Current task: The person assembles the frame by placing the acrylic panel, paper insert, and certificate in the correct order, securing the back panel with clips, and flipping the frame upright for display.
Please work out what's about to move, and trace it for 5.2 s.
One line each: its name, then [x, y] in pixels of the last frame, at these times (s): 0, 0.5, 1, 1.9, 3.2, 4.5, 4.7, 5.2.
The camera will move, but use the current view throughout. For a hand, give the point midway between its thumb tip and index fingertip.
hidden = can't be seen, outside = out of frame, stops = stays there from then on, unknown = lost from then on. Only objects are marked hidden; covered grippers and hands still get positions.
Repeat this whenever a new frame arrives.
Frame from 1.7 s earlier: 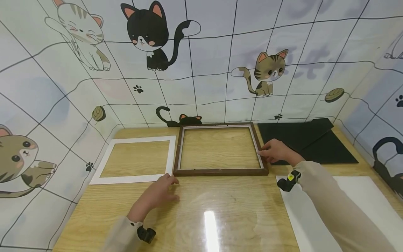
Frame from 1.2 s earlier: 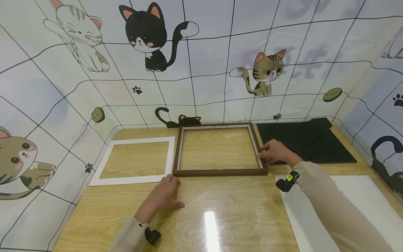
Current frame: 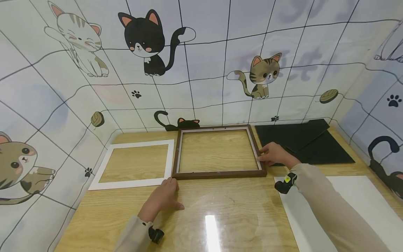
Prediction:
clear acrylic panel: [224, 213] [224, 213] [224, 213] [224, 216] [224, 213] [212, 191] [211, 182] [207, 162]
left hand: [183, 200] [183, 200] [181, 199] [183, 199] [181, 196] [165, 169] [163, 163] [162, 142]

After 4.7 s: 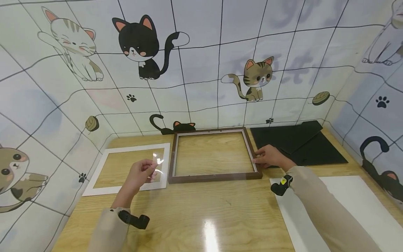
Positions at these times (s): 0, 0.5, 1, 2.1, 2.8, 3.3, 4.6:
clear acrylic panel: [207, 185] [203, 164] [204, 154] [213, 151] stops
left hand: [159, 166] [157, 145] [164, 135] [177, 133] [180, 137] stops

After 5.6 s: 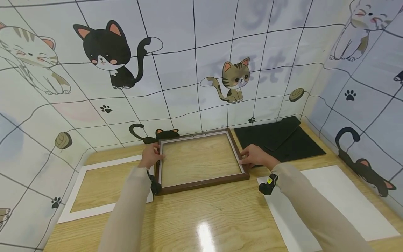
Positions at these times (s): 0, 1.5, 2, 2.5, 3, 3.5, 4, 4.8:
left hand: [164, 152] [162, 146] [164, 149] [165, 150] [164, 154] [163, 153] [144, 158] [90, 183]

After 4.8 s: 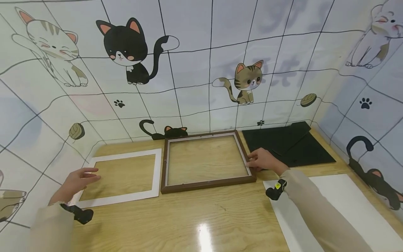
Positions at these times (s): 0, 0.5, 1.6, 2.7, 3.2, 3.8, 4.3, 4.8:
white paper mat border: [118, 176] [118, 176] [118, 178] hidden [122, 177] [118, 175] [116, 171] [114, 165]
left hand: [100, 174] [82, 187] [81, 197] unknown

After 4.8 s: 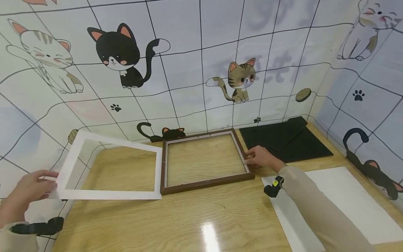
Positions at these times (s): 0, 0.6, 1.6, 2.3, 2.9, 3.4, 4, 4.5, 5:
white paper mat border: [112, 168] [111, 153] [170, 152] [191, 155] [201, 154] [202, 153] [203, 156] stops
left hand: [57, 180] [52, 166] [130, 165] [153, 168] [164, 167] [164, 167] [168, 174] stops

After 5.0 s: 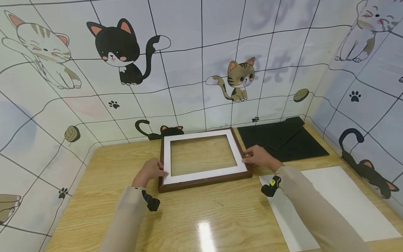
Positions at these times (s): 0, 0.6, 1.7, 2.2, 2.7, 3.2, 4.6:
left hand: [166, 172] [168, 167] [167, 159] [164, 171] stops
right hand: [246, 157] [246, 157] [247, 156] [280, 155] [326, 171] [353, 182] [359, 192]

